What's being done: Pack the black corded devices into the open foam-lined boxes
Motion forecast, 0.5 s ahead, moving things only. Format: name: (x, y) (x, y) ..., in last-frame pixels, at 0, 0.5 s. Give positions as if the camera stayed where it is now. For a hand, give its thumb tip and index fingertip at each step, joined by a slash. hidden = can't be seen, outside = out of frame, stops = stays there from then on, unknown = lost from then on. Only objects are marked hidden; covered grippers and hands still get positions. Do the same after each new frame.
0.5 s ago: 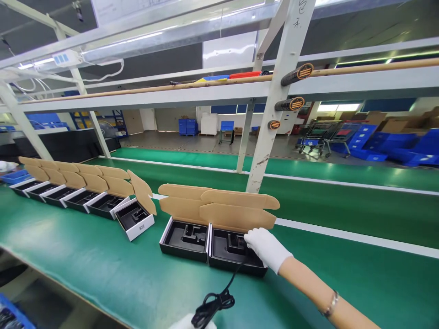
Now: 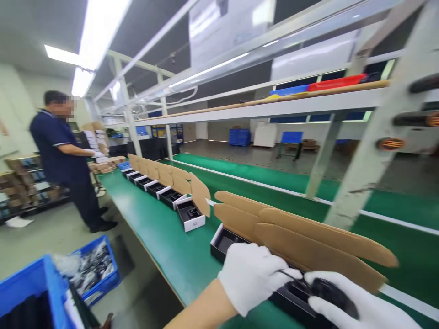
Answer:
left hand: (297, 272)/(302, 283) (342, 283)/(336, 289)

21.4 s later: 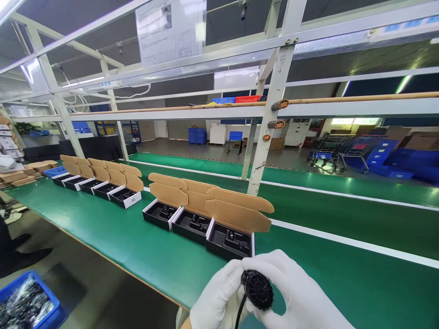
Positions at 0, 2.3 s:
black corded device: (256, 289) (257, 236)
left hand: (242, 265)/(251, 273) (252, 220)/(255, 252)
right hand: (250, 288)/(235, 268) (255, 233)/(252, 233)

